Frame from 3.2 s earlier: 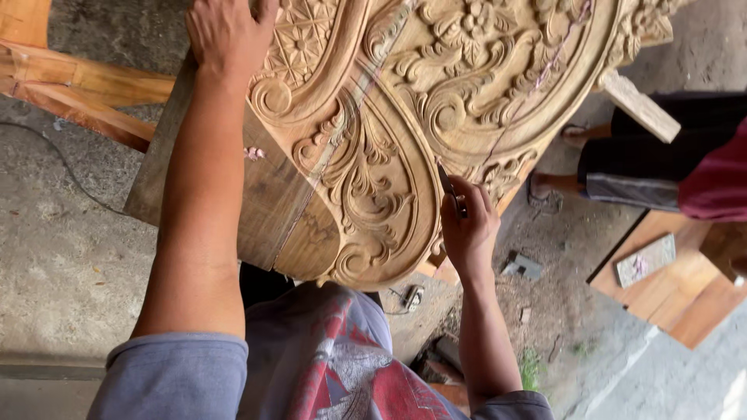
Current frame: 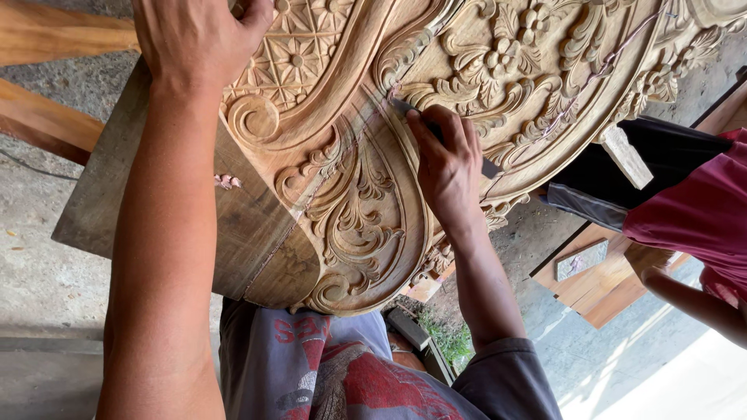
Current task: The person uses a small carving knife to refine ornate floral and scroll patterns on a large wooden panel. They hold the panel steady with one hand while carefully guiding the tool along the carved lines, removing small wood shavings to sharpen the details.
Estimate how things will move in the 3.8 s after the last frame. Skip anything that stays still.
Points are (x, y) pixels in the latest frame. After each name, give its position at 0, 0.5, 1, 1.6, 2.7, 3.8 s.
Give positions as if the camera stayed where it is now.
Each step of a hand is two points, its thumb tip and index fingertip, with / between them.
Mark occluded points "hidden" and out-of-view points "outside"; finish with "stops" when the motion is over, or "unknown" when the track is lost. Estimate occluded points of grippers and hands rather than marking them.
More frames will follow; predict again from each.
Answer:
small dark metal carving knife: (440, 131) (455, 121) (456, 127) (442, 131) (473, 98) (458, 147)
right hand: (425, 134)/(412, 111) (446, 117)/(424, 111) (441, 124)/(422, 112) (437, 126)/(418, 111) (452, 97)/(435, 92) (454, 137)/(439, 125)

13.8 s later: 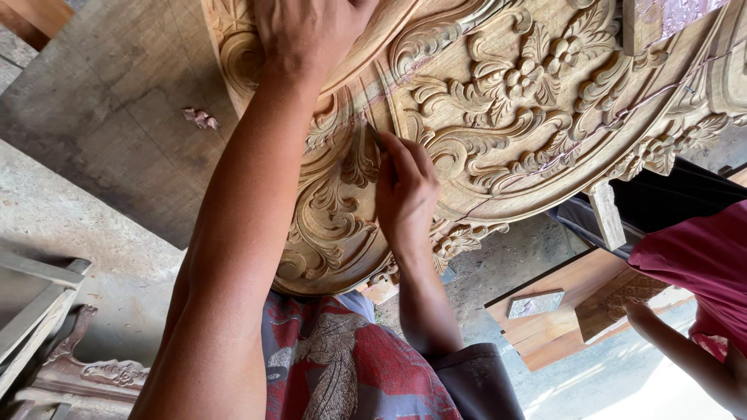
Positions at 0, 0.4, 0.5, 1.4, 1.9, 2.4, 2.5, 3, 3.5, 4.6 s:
small dark metal carving knife: (382, 152) (405, 197) (413, 209) (474, 101) (435, 105) (425, 92) (433, 89) (427, 88) (455, 80) (474, 66)
right hand: (389, 151)/(386, 131) (407, 196)/(406, 185) (414, 210)/(418, 199) (473, 108)/(476, 92) (446, 88)/(458, 66) (447, 70)/(459, 51) (453, 71)/(469, 48) (446, 72)/(454, 55) (456, 78)/(471, 58) (475, 79)/(473, 58)

